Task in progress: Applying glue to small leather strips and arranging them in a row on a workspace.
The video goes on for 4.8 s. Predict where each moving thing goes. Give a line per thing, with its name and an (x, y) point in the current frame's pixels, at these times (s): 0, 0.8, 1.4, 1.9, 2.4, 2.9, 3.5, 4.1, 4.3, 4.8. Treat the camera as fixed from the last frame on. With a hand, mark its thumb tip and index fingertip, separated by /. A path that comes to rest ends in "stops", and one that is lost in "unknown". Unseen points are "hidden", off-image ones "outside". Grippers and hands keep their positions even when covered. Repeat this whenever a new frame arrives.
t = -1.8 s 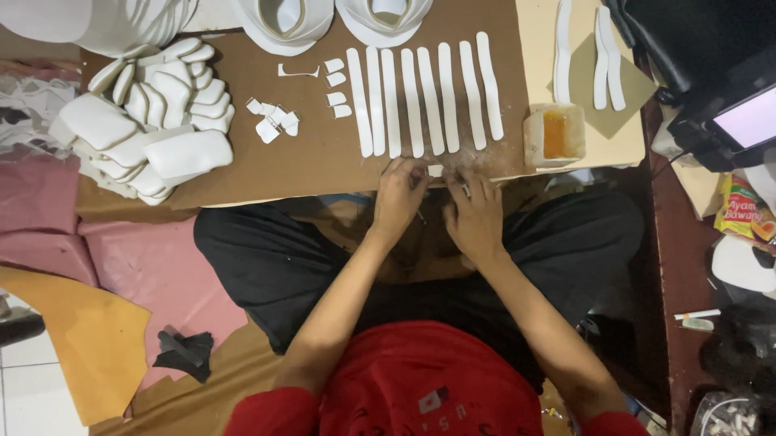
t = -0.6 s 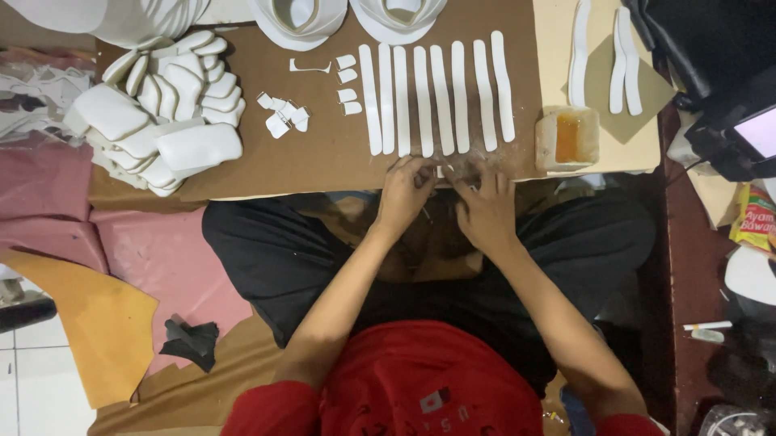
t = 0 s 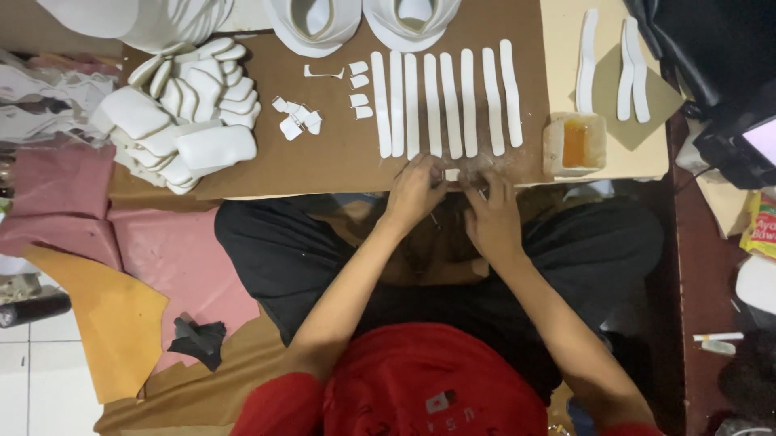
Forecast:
small white leather tab: (451, 174) (366, 132) (365, 125) stops
small white leather tab: hidden hidden hidden hidden (310, 120) (463, 173) (459, 174) stops
left hand: (445, 183)/(445, 169) (356, 131)/(352, 128) (339, 127)/(348, 129) (305, 123)/(302, 111) (301, 129)/(302, 115) (462, 172)/(464, 167) (449, 181)/(450, 164) stops
right hand: (471, 211)/(462, 180) (535, 194)/(567, 186) (545, 197)/(559, 184) (565, 158)/(584, 139) (559, 154)/(572, 157) (600, 166)/(611, 152) (596, 177)/(610, 179) (475, 203)/(470, 178) (474, 207)/(471, 186) (470, 209)/(464, 175)

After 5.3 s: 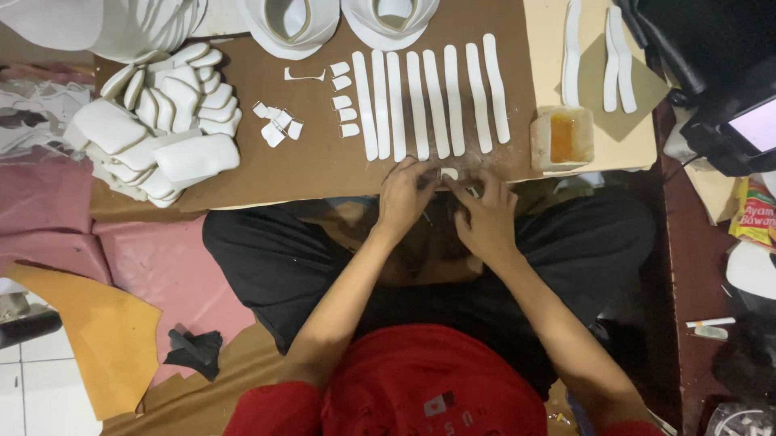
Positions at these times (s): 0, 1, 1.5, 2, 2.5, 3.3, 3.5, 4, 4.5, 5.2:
small white leather tab: (450, 173) (452, 174) (449, 173) (462, 176) (357, 147) (352, 142) stops
small white leather tab: hidden hidden hidden hidden hidden hidden hidden (283, 119) (457, 173) (453, 169)
left hand: (437, 182)/(439, 167) (443, 181)/(444, 171) (432, 179)/(434, 167) (456, 181)/(456, 178) (346, 145)/(346, 148) (314, 135)/(317, 141) (301, 126)/(289, 122) (271, 126)/(277, 118) (449, 173)/(445, 175) (441, 174)/(443, 163)
right hand: (463, 213)/(446, 178) (488, 203)/(482, 180) (491, 191)/(502, 167) (481, 191)/(491, 161) (483, 195)/(492, 163) (480, 197)/(485, 169) (536, 184)/(556, 157) (556, 150)/(560, 147) (579, 159)/(582, 164) (593, 176)/(625, 155)

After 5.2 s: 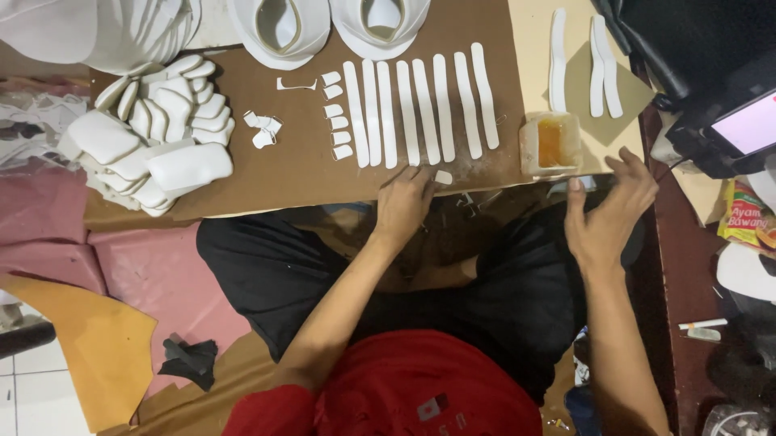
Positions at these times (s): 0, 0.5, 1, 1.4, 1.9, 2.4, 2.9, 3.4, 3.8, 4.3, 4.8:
small white leather tab: (444, 177) (446, 178) (444, 179) (443, 176) (441, 177) (446, 176) (449, 178) (407, 173) (348, 165) stops
left hand: (431, 182)/(433, 171) (438, 180)/(431, 182) (444, 186)/(437, 172) (438, 184)/(434, 173) (437, 184)/(435, 173) (436, 186)/(436, 174) (440, 184)/(444, 175) (398, 180)/(399, 174) (339, 165)/(336, 162) (319, 174)/(325, 164) (258, 111)/(243, 118)
right hand: (578, 183)/(609, 161) (569, 179)/(579, 171) (513, 199)/(518, 188) (463, 204)/(455, 186) (458, 208)/(448, 177) (462, 212)/(446, 179) (478, 202)/(477, 184) (483, 198)/(493, 165) (484, 197)/(495, 163) (486, 201)/(498, 167) (581, 175)/(607, 149)

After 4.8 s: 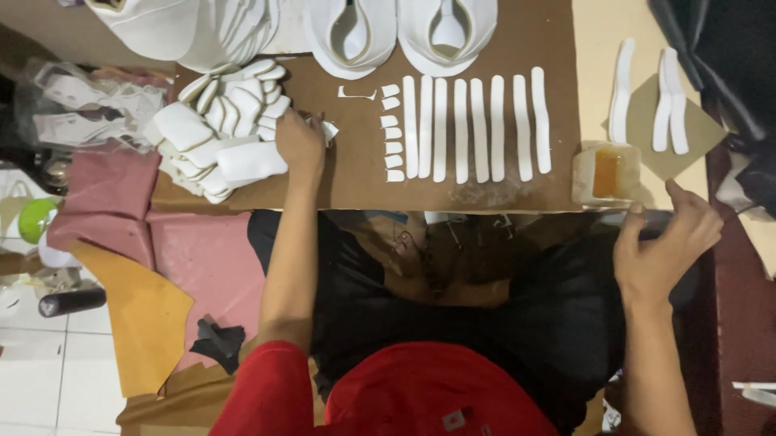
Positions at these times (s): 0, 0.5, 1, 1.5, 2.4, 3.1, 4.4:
small white leather tab: (306, 117) (300, 114) (400, 193) (400, 178) (447, 173) (495, 205) (498, 197)
left hand: (316, 113)/(301, 119) (303, 114)/(300, 111) (396, 198)/(399, 180) (395, 183)/(398, 168) (441, 190)/(443, 164) (489, 212)/(494, 208) (489, 202)/(488, 193)
right hand: (641, 207)/(673, 183) (636, 205)/(661, 186) (624, 210)/(647, 192) (619, 221)/(642, 204) (623, 219)/(642, 199) (621, 179)/(615, 182) (535, 224)/(543, 209)

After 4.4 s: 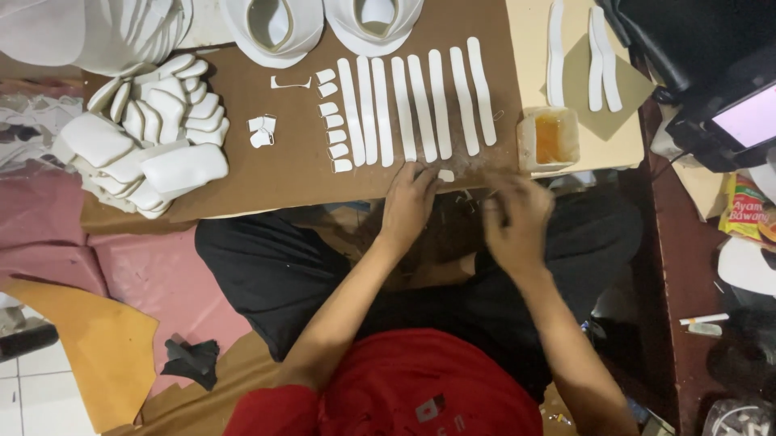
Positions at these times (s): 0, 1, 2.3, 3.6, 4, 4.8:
small white leather tab: (446, 176) (447, 175) (449, 175) (344, 177) stops
left hand: (440, 181)/(438, 172) (439, 180)/(436, 172) (442, 178)/(444, 167) (339, 181)/(336, 169) (388, 191)/(388, 188) (565, 178)/(541, 107)
right hand: (484, 197)/(490, 182) (458, 208)/(447, 175) (475, 201)/(475, 187) (474, 205)/(486, 165) (546, 181)/(543, 169) (555, 171)/(579, 129)

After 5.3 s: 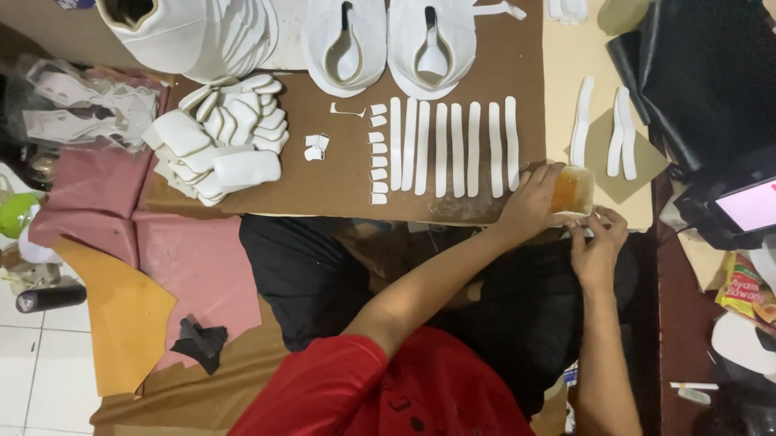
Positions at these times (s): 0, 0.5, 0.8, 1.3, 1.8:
right hand: (567, 222)/(576, 215) (579, 222)/(582, 221) (567, 218)/(589, 202) (570, 218)/(577, 214) (592, 240)/(620, 240)

